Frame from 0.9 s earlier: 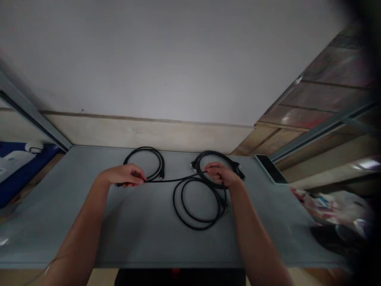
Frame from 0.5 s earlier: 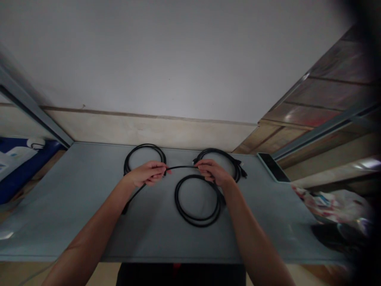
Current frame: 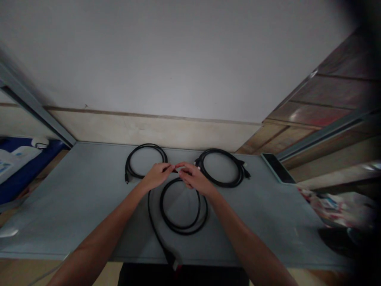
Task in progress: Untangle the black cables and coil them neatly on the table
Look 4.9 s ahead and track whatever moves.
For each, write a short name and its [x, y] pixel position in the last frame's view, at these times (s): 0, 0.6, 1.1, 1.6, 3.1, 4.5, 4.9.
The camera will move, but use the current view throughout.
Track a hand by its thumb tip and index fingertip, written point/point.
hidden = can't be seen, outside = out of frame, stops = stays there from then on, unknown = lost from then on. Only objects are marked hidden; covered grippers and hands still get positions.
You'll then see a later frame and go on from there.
black HDMI cable: [180, 207] [177, 193] [184, 187] [183, 199] [174, 197] [174, 202] [180, 204]
left hand: [177, 166]/[175, 175] [156, 152]/[149, 161] [142, 147]/[136, 157] [167, 161]/[168, 165] [159, 160]/[162, 151] [145, 158]/[149, 156] [174, 169]/[178, 166]
right hand: [179, 171]/[176, 170] [191, 167]/[188, 166] [206, 160]/[203, 157] [189, 167]/[186, 166] [196, 167]/[191, 164] [204, 168]/[200, 164] [190, 169]/[185, 167]

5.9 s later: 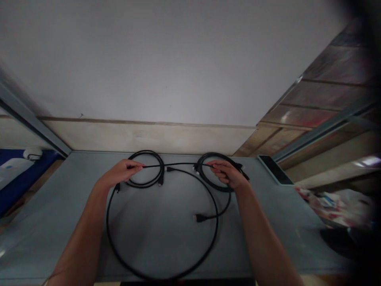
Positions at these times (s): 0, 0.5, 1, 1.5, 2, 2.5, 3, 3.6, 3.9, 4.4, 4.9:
black HDMI cable: [170, 211] [183, 210] [179, 202] [175, 203] [176, 204] [175, 200] [175, 194] [177, 186] [171, 193] [167, 204] [171, 188]
left hand: [144, 167]/[146, 166] [171, 173]/[175, 169] [147, 161]/[148, 159] [139, 164]/[140, 164] [168, 181]/[171, 181] [163, 173]/[162, 174] [155, 166]/[154, 168] [145, 163]/[144, 164] [133, 164]/[132, 166] [125, 158]/[124, 163] [127, 163]/[131, 161]
right hand: [214, 167]/[209, 165] [194, 173]/[190, 172] [204, 173]/[198, 171] [204, 179]/[202, 182] [197, 182]/[195, 186] [193, 186]/[193, 191] [201, 166]/[195, 166] [212, 154]/[208, 170] [211, 157]/[206, 156] [220, 152]/[217, 157] [221, 154]/[216, 154]

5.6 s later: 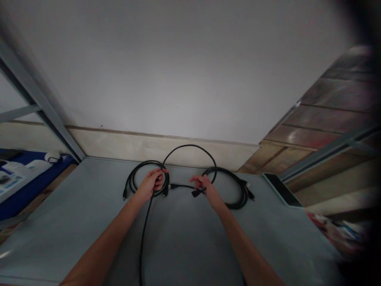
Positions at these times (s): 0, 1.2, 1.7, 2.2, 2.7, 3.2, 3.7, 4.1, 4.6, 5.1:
black HDMI cable: [183, 192] [180, 208] [185, 214] [184, 227] [186, 239] [188, 224] [184, 233] [183, 213] [177, 220] [180, 222]
left hand: [164, 171]/[168, 172] [173, 182]/[173, 182] [170, 178]/[167, 183] [171, 181]/[171, 190] [181, 190]/[181, 183] [174, 182]/[175, 189] [178, 185]/[175, 193] [172, 179]/[172, 186] [171, 183]/[169, 189] [175, 184]/[175, 190]
right hand: [203, 174]/[192, 182] [192, 184]/[188, 186] [206, 172]/[204, 178] [191, 186]/[184, 188] [179, 197]/[175, 197] [195, 179]/[195, 182] [184, 190]/[184, 198] [200, 175]/[200, 182] [186, 185]/[184, 189] [188, 183]/[189, 189]

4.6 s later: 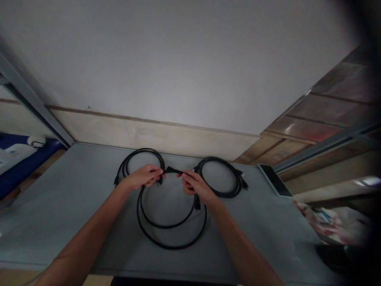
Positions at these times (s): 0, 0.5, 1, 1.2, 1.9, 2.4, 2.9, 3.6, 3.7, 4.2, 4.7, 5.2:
black HDMI cable: [171, 207] [174, 210] [181, 189] [182, 187] [186, 175] [187, 175] [185, 175] [180, 165] [179, 164] [177, 162] [177, 172] [173, 179]
left hand: [166, 171]/[164, 178] [171, 172]/[170, 179] [167, 167]/[165, 174] [167, 166]/[166, 173] [171, 166]/[170, 172] [174, 170]/[174, 174] [182, 184]/[182, 181] [183, 188]/[183, 181] [180, 181]/[177, 176] [169, 166]/[168, 167] [157, 157]/[161, 166] [157, 159]/[161, 170]
right hand: [182, 174]/[179, 178] [184, 172]/[184, 177] [208, 160]/[204, 167] [210, 159]/[205, 167] [217, 163]/[209, 171] [214, 162]/[209, 170] [213, 161]/[209, 168] [204, 163]/[203, 170] [203, 163]/[202, 170] [193, 172]/[195, 176] [201, 163]/[196, 166] [195, 168]/[192, 158]

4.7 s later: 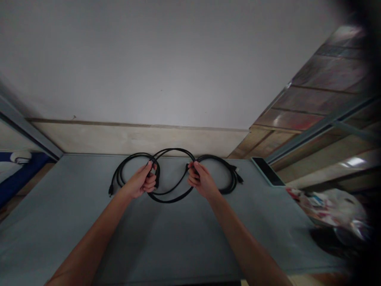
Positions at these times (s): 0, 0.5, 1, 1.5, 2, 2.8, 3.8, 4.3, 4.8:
black HDMI cable: [171, 175] [168, 182] [169, 194] [171, 227] [171, 225] [175, 195] [176, 186] [166, 180] [142, 171]
left hand: [150, 162]/[155, 170] [150, 164]/[156, 174] [156, 169]/[157, 179] [171, 190]/[174, 192] [171, 184]/[175, 182] [162, 171]/[161, 181] [158, 170]/[156, 179] [150, 167]/[152, 160] [128, 156]/[128, 153]
right hand: [195, 163]/[190, 166] [189, 169]/[186, 159] [185, 171]/[180, 169] [169, 200]/[165, 199] [169, 194]/[167, 194] [189, 167]/[189, 172] [193, 164]/[192, 169] [185, 171]/[185, 158] [162, 165]/[161, 156]

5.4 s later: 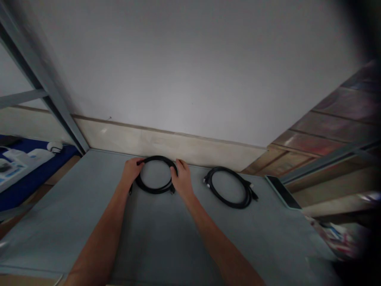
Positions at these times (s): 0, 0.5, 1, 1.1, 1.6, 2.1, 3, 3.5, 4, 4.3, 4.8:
black HDMI cable: [229, 188] [229, 188] [229, 188] [229, 188] [224, 185] [228, 185] [201, 203] [199, 200] [202, 206] [209, 205] [211, 210]
left hand: [144, 163]/[146, 159] [140, 160]/[138, 161] [186, 173]/[186, 167] [196, 185]/[197, 179] [201, 198]/[203, 194] [202, 200]/[204, 194] [188, 183]/[186, 186] [186, 186]/[188, 184] [178, 194]/[181, 189] [161, 185]/[163, 180] [158, 197]/[161, 195]

